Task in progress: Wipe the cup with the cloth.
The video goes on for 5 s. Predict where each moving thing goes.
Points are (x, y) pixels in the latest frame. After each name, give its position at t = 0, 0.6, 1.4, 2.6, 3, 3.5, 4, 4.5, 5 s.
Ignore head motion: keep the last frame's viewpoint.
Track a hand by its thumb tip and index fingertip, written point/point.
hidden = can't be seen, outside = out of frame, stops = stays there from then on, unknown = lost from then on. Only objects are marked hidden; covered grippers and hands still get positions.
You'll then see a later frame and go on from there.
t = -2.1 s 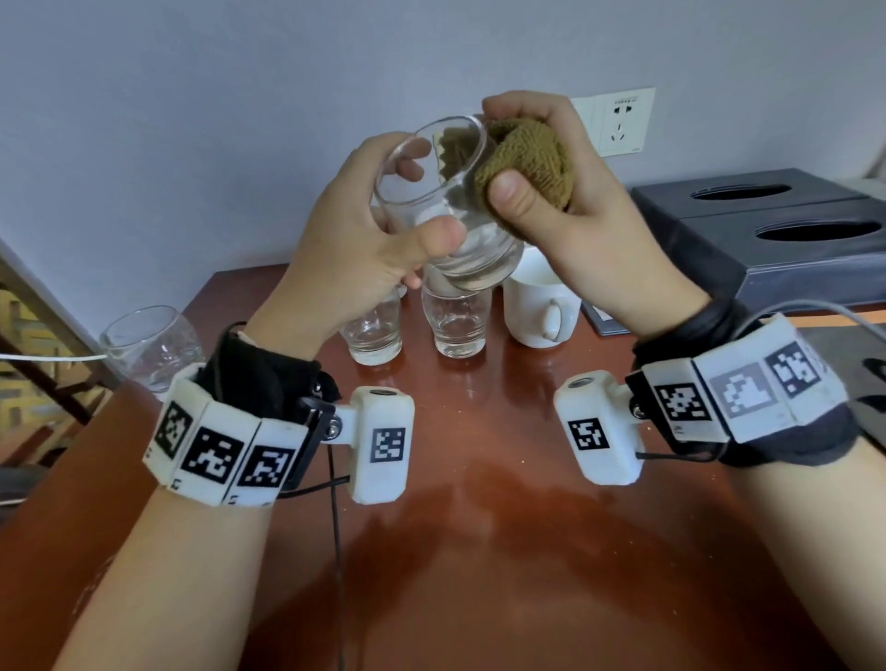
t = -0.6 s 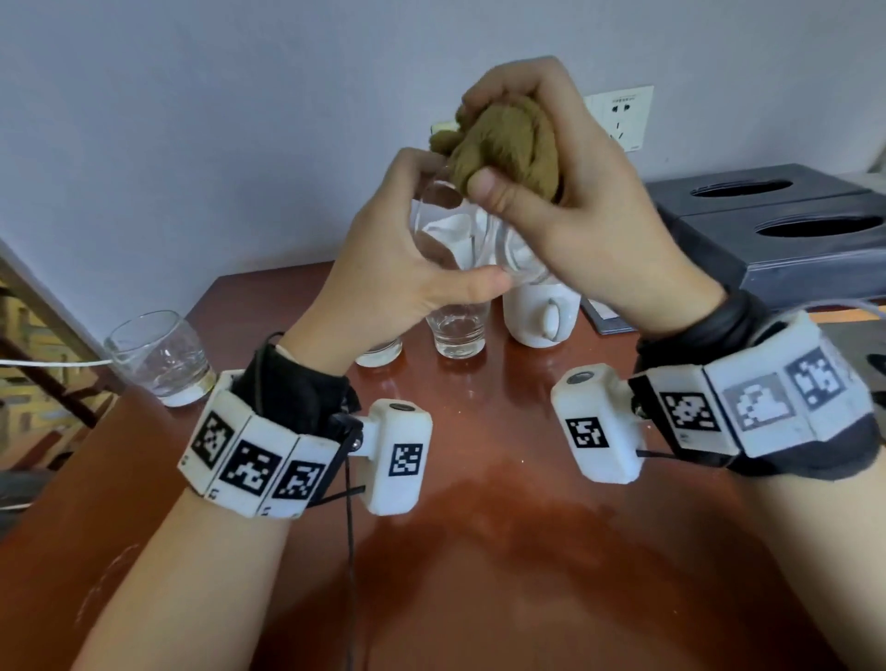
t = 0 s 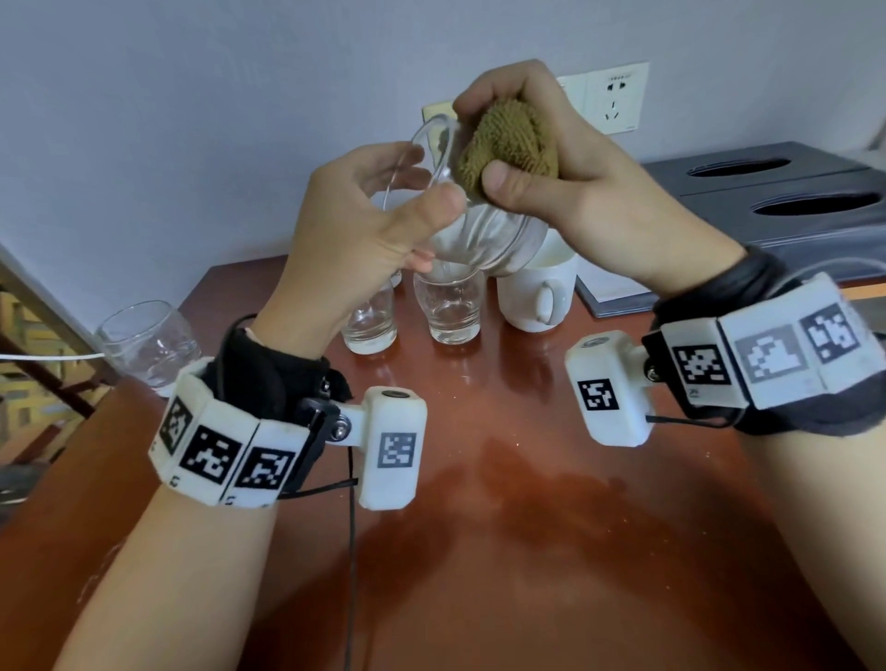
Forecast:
clear drinking glass: (468, 208) (455, 207) (456, 171) (412, 141) (441, 154) (498, 210) (452, 192) (430, 141) (447, 160)
olive-green cloth: (507, 145) (510, 149) (535, 108) (504, 127) (537, 103) (528, 104) (498, 123) (536, 137) (528, 103)
left hand: (470, 177)/(435, 145) (491, 218)/(422, 139) (490, 192)/(432, 125) (438, 138)/(372, 78) (455, 218)/(412, 82) (504, 248)/(482, 104) (468, 247)/(439, 108) (452, 172)/(352, 103) (482, 220)/(391, 100)
right hand: (470, 172)/(460, 114) (479, 167)/(476, 118) (497, 113)/(501, 72) (472, 161)/(486, 78) (497, 109)/(511, 72) (492, 101)/(507, 66) (460, 143)/(489, 93) (506, 106)/(507, 97) (492, 128)/(520, 63)

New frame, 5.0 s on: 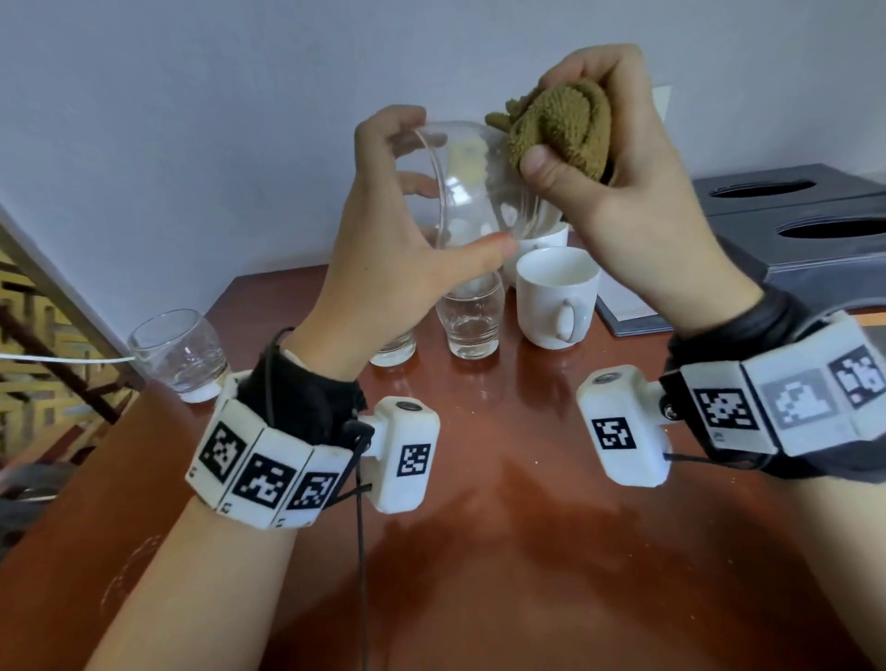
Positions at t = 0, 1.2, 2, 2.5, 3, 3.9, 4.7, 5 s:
clear drinking glass: (478, 183) (470, 174) (447, 186) (456, 204) (449, 159) (473, 187) (472, 186) (463, 236)
olive-green cloth: (559, 130) (566, 202) (517, 170) (528, 220) (556, 173) (558, 176) (572, 150) (506, 183)
left hand: (509, 240)/(426, 126) (495, 259)/(427, 122) (490, 241)/(448, 94) (466, 271)/(463, 112) (497, 191)/(412, 120) (496, 252)/(445, 107) (470, 274)/(452, 122) (503, 279)/(482, 152)
right hand: (523, 154)/(553, 92) (563, 113)/(503, 158) (481, 187)/(512, 118) (507, 166)/(509, 178) (515, 173)/(543, 130) (528, 150)/(537, 136) (546, 137)/(548, 114) (477, 197)/(493, 151)

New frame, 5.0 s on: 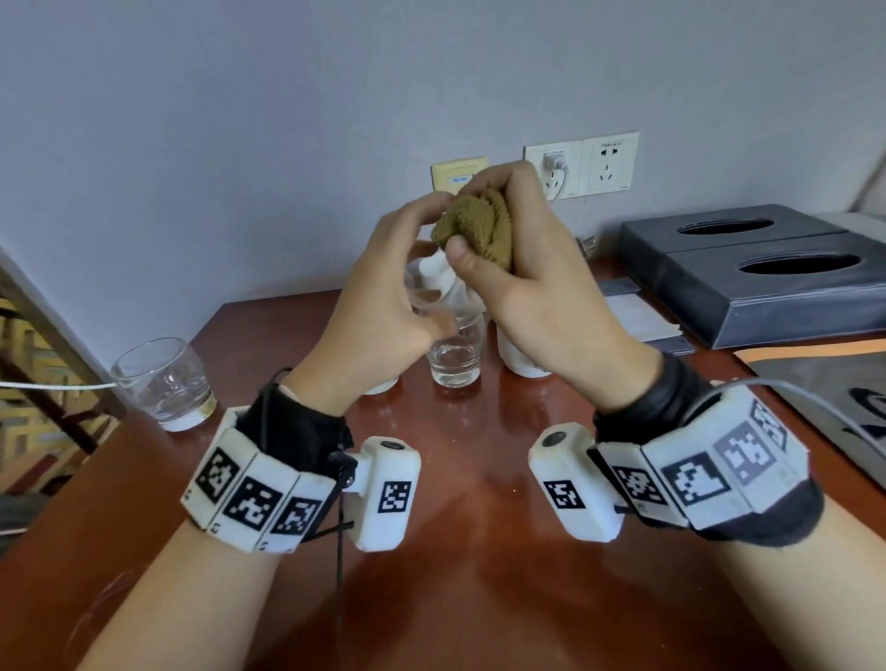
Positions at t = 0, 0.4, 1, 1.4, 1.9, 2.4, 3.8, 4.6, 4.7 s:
clear drinking glass: (440, 274) (478, 249) (437, 234) (250, 311) (270, 345) (276, 359) (268, 366) (266, 357) (266, 357)
clear drinking glass: (165, 383) (165, 383) (165, 383) (165, 383) hidden hidden hidden (157, 395) (139, 409)
olive-green cloth: (476, 230) (544, 248) (511, 288) (480, 340) (422, 370) (417, 379) stops
left hand: (478, 314)/(456, 198) (471, 310)/(454, 179) (466, 267)/(410, 167) (284, 303)/(229, 240) (304, 335)/(262, 296) (316, 360)/(280, 324) (295, 354)/(270, 307) (192, 382)/(150, 344) (187, 386)/(138, 392)
right hand: (449, 241)/(464, 201) (524, 187)/(518, 194) (518, 204)/(484, 217) (439, 293)/(450, 266) (361, 336)/(371, 304) (359, 349)/(382, 316) stops

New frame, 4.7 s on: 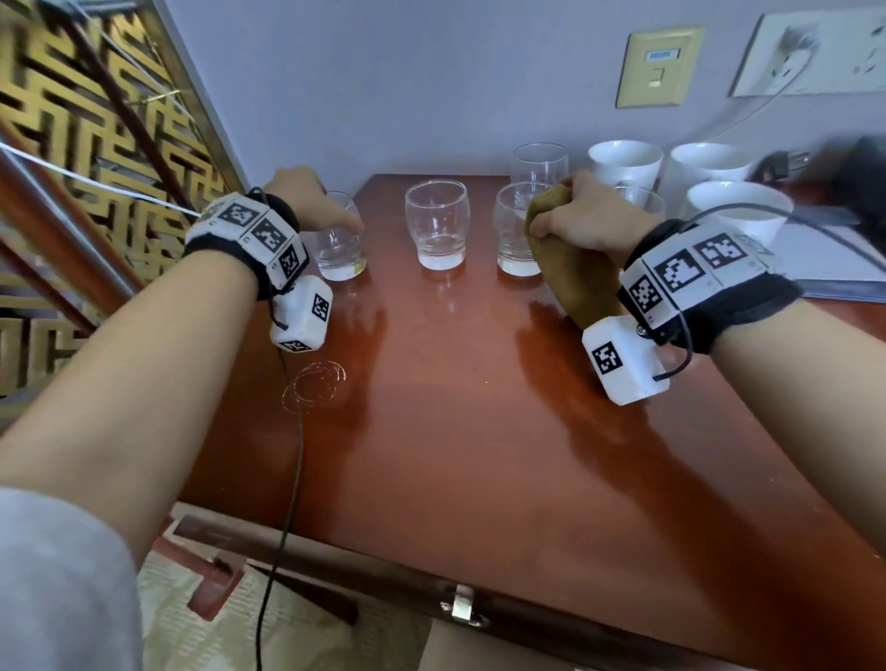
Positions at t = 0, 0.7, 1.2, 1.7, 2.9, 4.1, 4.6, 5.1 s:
clear drinking glass: (334, 237) (588, 69) (746, 63) (721, 35) (709, 87) (719, 121) (696, 88) (743, 111)
olive-green cloth: (573, 266) (706, 150) (778, 133) (791, 85) (787, 118) (788, 134) (767, 100) (786, 158)
left hand: (364, 230)/(327, 226) (582, 52)/(543, 17) (725, 104)/outside (709, 72)/outside (736, 68)/(649, 75) (728, 117)/(659, 103) (717, 83)/(637, 78) (737, 170)/(709, 55)
right hand: (530, 223)/(558, 191) (720, 40)/(737, 30) outside/(806, 21) outside (790, 34)/(819, 46) (798, 42)/(808, 59) (769, 48)/(788, 45) (799, 28)/(798, 65)

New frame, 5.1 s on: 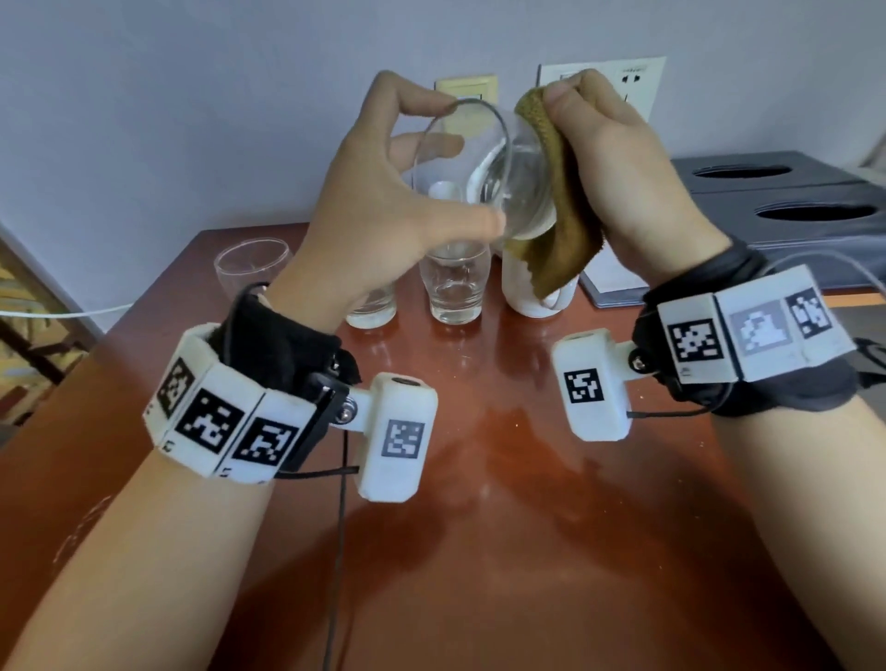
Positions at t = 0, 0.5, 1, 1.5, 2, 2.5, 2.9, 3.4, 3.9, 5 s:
clear drinking glass: (487, 173) (433, 138) (443, 179) (503, 177) (462, 114) (438, 133) (467, 159) (439, 160) (495, 201) (517, 167)
olive-green cloth: (559, 201) (512, 126) (504, 158) (573, 160) (555, 132) (528, 129) (550, 163) (513, 141) (566, 175) (588, 155)
left hand: (512, 222)/(458, 113) (455, 166)/(397, 97) (489, 196)/(429, 113) (535, 220)/(489, 111) (465, 122)/(411, 71) (409, 104)/(419, 142) (454, 96)/(449, 136) (459, 113)/(424, 144) (508, 165)/(473, 178) (523, 242)/(505, 91)
right hand: (538, 85)/(544, 118) (483, 135)/(502, 64) (478, 112)/(491, 103) (544, 65)/(544, 75) (553, 48)/(542, 59) (495, 108)/(526, 56) (523, 107)/(526, 102) (482, 132)/(514, 77) (536, 98)/(558, 94) (553, 79)/(569, 96)

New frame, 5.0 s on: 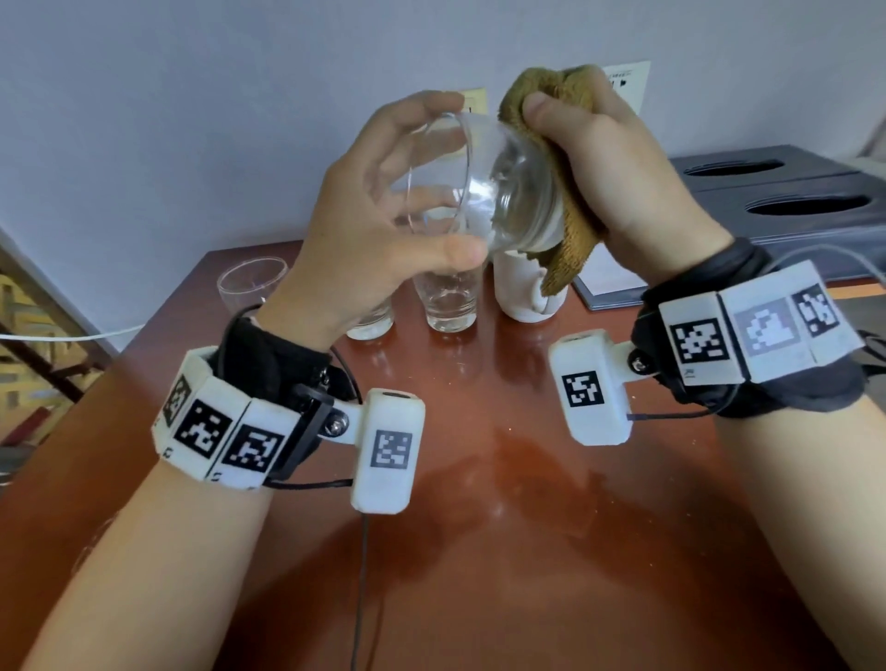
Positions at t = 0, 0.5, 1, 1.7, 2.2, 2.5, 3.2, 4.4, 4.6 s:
clear drinking glass: (485, 183) (425, 163) (455, 164) (428, 178) (404, 166) (402, 164) (404, 214) (408, 202) (375, 191)
olive-green cloth: (559, 166) (512, 130) (548, 168) (507, 194) (462, 151) (466, 145) (457, 203) (454, 194) (411, 222)
left hand: (494, 253)/(471, 113) (403, 124)/(415, 146) (466, 149)/(430, 120) (436, 142)/(413, 141) (399, 139)/(421, 151) (377, 110)/(433, 127) (404, 166)/(425, 184) (408, 156)/(407, 160) (376, 149)/(385, 153)
right hand: (520, 97)/(537, 112) (468, 153)/(496, 62) (511, 115)/(526, 82) (477, 138)/(492, 123) (441, 191)/(446, 88) (437, 175)/(455, 79) (434, 186)/(440, 142) (446, 171)/(455, 153) (396, 238)/(400, 193)

